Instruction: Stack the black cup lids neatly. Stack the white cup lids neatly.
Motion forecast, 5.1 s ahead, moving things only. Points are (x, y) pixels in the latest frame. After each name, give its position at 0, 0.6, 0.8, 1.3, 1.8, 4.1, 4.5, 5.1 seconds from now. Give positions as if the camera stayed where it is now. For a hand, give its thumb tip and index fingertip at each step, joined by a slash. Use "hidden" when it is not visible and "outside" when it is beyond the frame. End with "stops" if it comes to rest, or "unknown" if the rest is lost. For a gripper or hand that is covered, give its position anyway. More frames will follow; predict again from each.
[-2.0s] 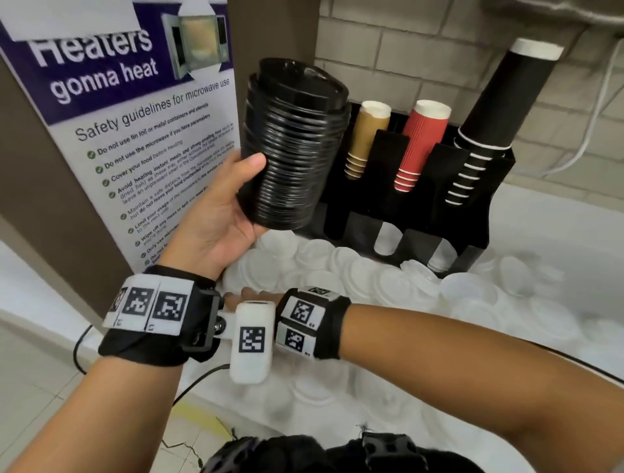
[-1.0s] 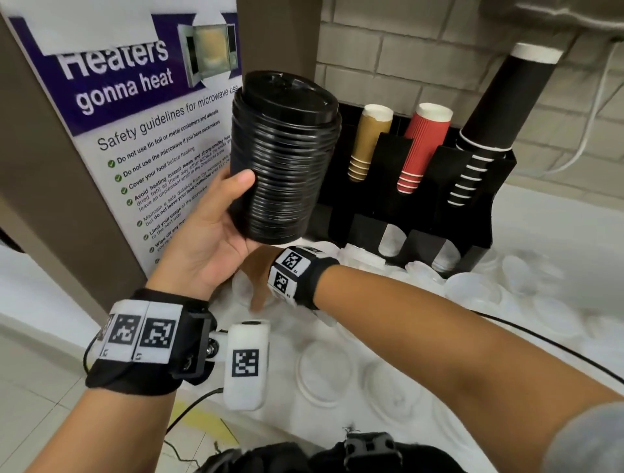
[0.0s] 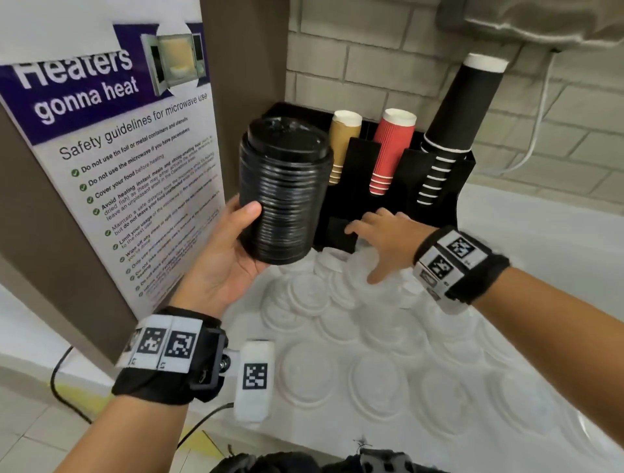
stack of black cup lids: (284, 190) (306, 215) (289, 225) (245, 296) (228, 310) (206, 294) stops
stack of white cup lids: hidden hidden hidden hidden hidden (371, 222) (354, 206) (336, 261)
left hand: (268, 196)/(272, 188) (300, 242)/(254, 168) (292, 245)/(282, 151) (253, 293)/(248, 239) (237, 296)/(221, 272) (326, 257)/(336, 248) (326, 222)/(328, 205) (327, 240)/(343, 226)
right hand: (369, 278)/(346, 229) (316, 260)/(306, 213) (307, 267)/(293, 217) (274, 322)/(243, 275) (244, 335)/(234, 280) (373, 210)/(374, 200) (377, 193)/(366, 185) (322, 290)/(344, 226)

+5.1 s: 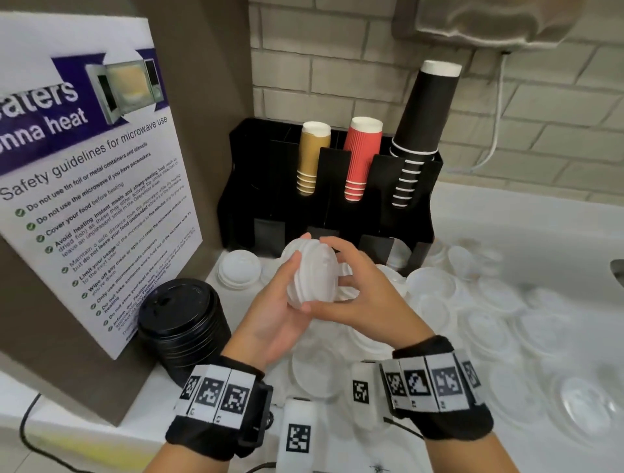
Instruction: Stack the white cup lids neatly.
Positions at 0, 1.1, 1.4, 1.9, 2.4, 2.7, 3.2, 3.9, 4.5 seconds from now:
stack of white cup lids: (312, 273) (259, 249) (255, 252) (263, 255) (264, 255) (285, 270) (314, 285) (296, 280) (312, 286)
white cup lid: (318, 369) (306, 393) (327, 343) (322, 345) (292, 348) (333, 278) (326, 286) hidden hidden
white cup lid: (364, 397) (364, 397) (364, 397) (364, 397) (364, 397) (364, 397) (364, 397) (360, 395) (362, 282)
left hand: (300, 254)/(318, 237) (258, 236)/(266, 204) (256, 239)/(260, 206) (263, 241)/(269, 213) (271, 241)/(269, 209) (293, 255)/(292, 222) (319, 262)/(325, 235) (307, 267)/(303, 238) (324, 273)/(323, 245)
right hand: (300, 304)/(317, 237) (321, 419)/(268, 356) (335, 380)/(304, 326) (322, 382)/(297, 325) (298, 379)/(266, 328) (329, 298)/(334, 250) (321, 303)/(327, 251) (368, 432)/(339, 364) (363, 299)/(357, 243)

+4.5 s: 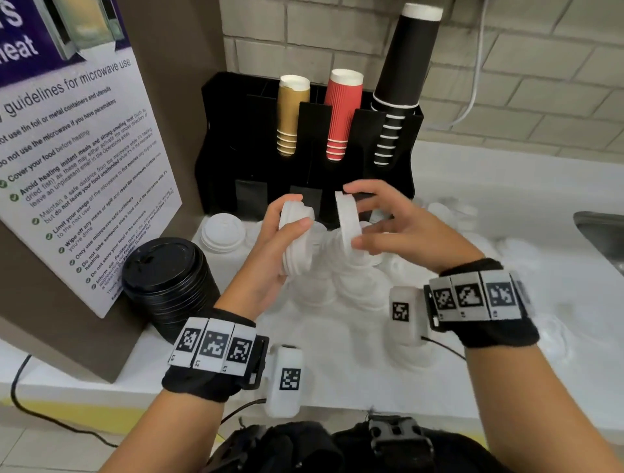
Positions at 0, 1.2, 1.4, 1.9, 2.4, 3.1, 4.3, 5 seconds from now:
stack of white cup lids: (297, 237) (302, 235) (304, 234) (304, 235) (314, 235) (300, 225) (289, 225) (298, 234)
white cup lid: (413, 348) (413, 348) (414, 340) (395, 315) (334, 227) hidden hidden hidden
white cup lid: (405, 240) (405, 240) (405, 240) (405, 240) hidden hidden (411, 231) (362, 228)
left hand: (309, 222)/(307, 197) (309, 218)/(307, 191) (311, 217)/(310, 190) (308, 220)/(308, 194) (310, 213)/(321, 199) (302, 206)/(298, 186) (289, 206)/(284, 184) (295, 214)/(296, 194)
right hand: (348, 245)/(341, 191) (393, 307)/(370, 290) (415, 352)/(378, 317) (402, 338)/(370, 294) (329, 250)/(328, 196) (342, 208)/(344, 178) (405, 256)/(402, 209) (356, 242)/(360, 195)

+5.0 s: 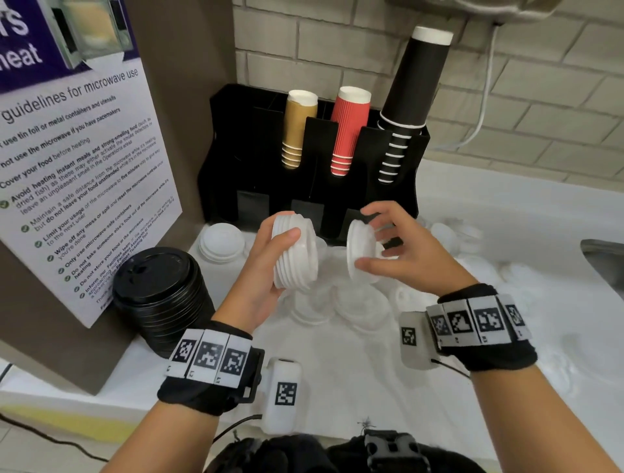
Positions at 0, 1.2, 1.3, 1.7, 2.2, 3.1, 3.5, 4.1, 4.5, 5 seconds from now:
stack of white cup lids: (295, 252) (263, 228) (262, 230) (262, 232) (273, 248) (264, 229) (258, 230) (256, 230) (250, 228) (229, 201)
white cup lid: (312, 306) (312, 306) (306, 311) (306, 329) (325, 266) hidden hidden hidden hidden hidden
white cup lid: hidden hidden hidden hidden hidden (311, 281) (311, 314) (312, 314) (312, 314) hidden
left hand: (293, 231)/(296, 210) (263, 213)/(261, 187) (262, 215)/(260, 187) (260, 216)/(259, 189) (275, 233)/(278, 210) (264, 215)/(262, 191) (255, 217)/(253, 190) (255, 215)/(252, 187) (247, 217)/(245, 186) (231, 182)/(225, 156)
right hand: (354, 263)/(361, 214) (315, 335)/(310, 303) (315, 345)/(312, 313) (324, 354)/(290, 309) (329, 279)/(317, 238) (310, 303)/(307, 275) (314, 328)/(313, 306) (338, 328)/(343, 265) (329, 278)/(332, 223) (244, 318)/(245, 265)

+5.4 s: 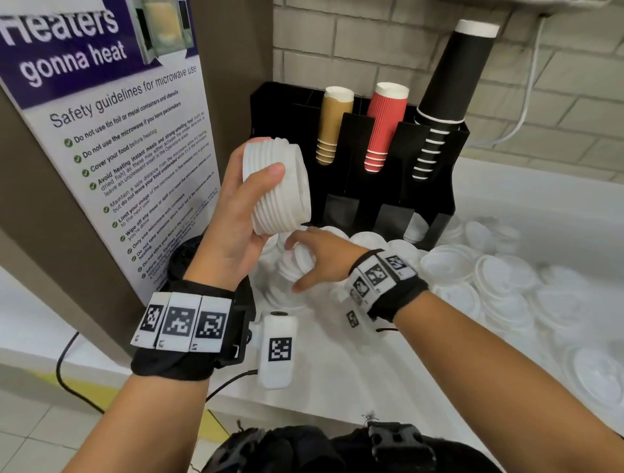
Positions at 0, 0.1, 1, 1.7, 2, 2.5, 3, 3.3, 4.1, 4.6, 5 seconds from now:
stack of white cup lids: (277, 185) (275, 184) (279, 189) (289, 203) (313, 217) (328, 224) (299, 201) (242, 163) (234, 161) (227, 166) (227, 163)
small white cup lid: (297, 259) (316, 263) hidden hidden hidden hidden hidden hidden hidden hidden hidden
white cup lid: hidden hidden (315, 269) (320, 215) (344, 229) (352, 221) hidden hidden hidden hidden hidden
white cup lid: (264, 230) (264, 230) (264, 230) (264, 230) (264, 230) (264, 230) (259, 234) (257, 235) (252, 236) (241, 247) (268, 228)
left hand: (278, 167)/(275, 143) (275, 165)/(271, 139) (281, 171)/(273, 145) (296, 182)/(284, 161) (315, 195)/(312, 180) (333, 207)/(320, 186) (307, 183)/(295, 166) (239, 135)/(241, 127) (234, 134)/(227, 123) (226, 137)/(219, 131) (228, 135)/(220, 125)
right hand: (292, 290)/(287, 248) (315, 294)/(302, 248) (305, 293)/(298, 250) (317, 220)/(322, 189) (339, 249)/(342, 206) (347, 231)/(346, 190) (331, 198)/(327, 156) (267, 252)/(262, 224) (258, 253)/(250, 212) (241, 271)/(234, 220) (232, 239)/(233, 204)

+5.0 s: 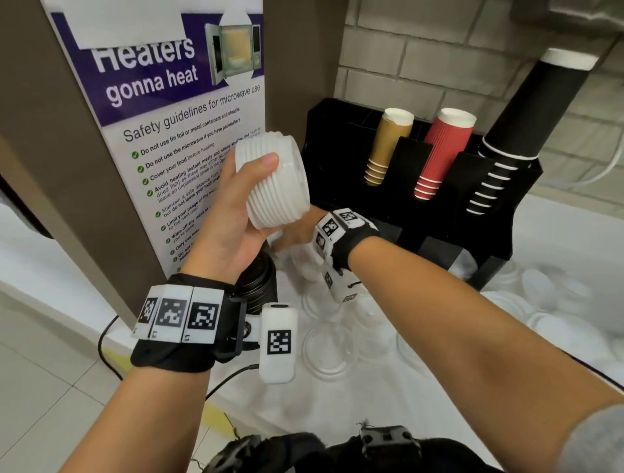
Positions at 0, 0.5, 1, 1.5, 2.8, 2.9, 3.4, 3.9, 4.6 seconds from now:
stack of white cup lids: (273, 180) (310, 211) (353, 239) (341, 231) (324, 220) (333, 226) (358, 240) (340, 233) (305, 193)
white cup lid: (306, 242) (374, 214) (375, 236) hidden hidden hidden hidden hidden hidden
white cup lid: hidden hidden hidden hidden (387, 220) (383, 231) (380, 239) hidden hidden
left hand: (277, 158)/(273, 142) (321, 195)/(308, 172) (361, 230)/(351, 200) (345, 218)/(340, 194) (327, 208)/(322, 183) (343, 216)/(332, 191) (361, 230)/(350, 201) (315, 213)/(344, 208) (273, 177)/(306, 170)
right hand: (269, 247)/(276, 213) (376, 219)/(387, 195) (379, 243)/(379, 198) (364, 234)/(367, 187) (379, 227)/(391, 186) (380, 244)/(392, 199) (384, 250)/(388, 203) (397, 191)/(387, 185) (325, 271)/(323, 224)

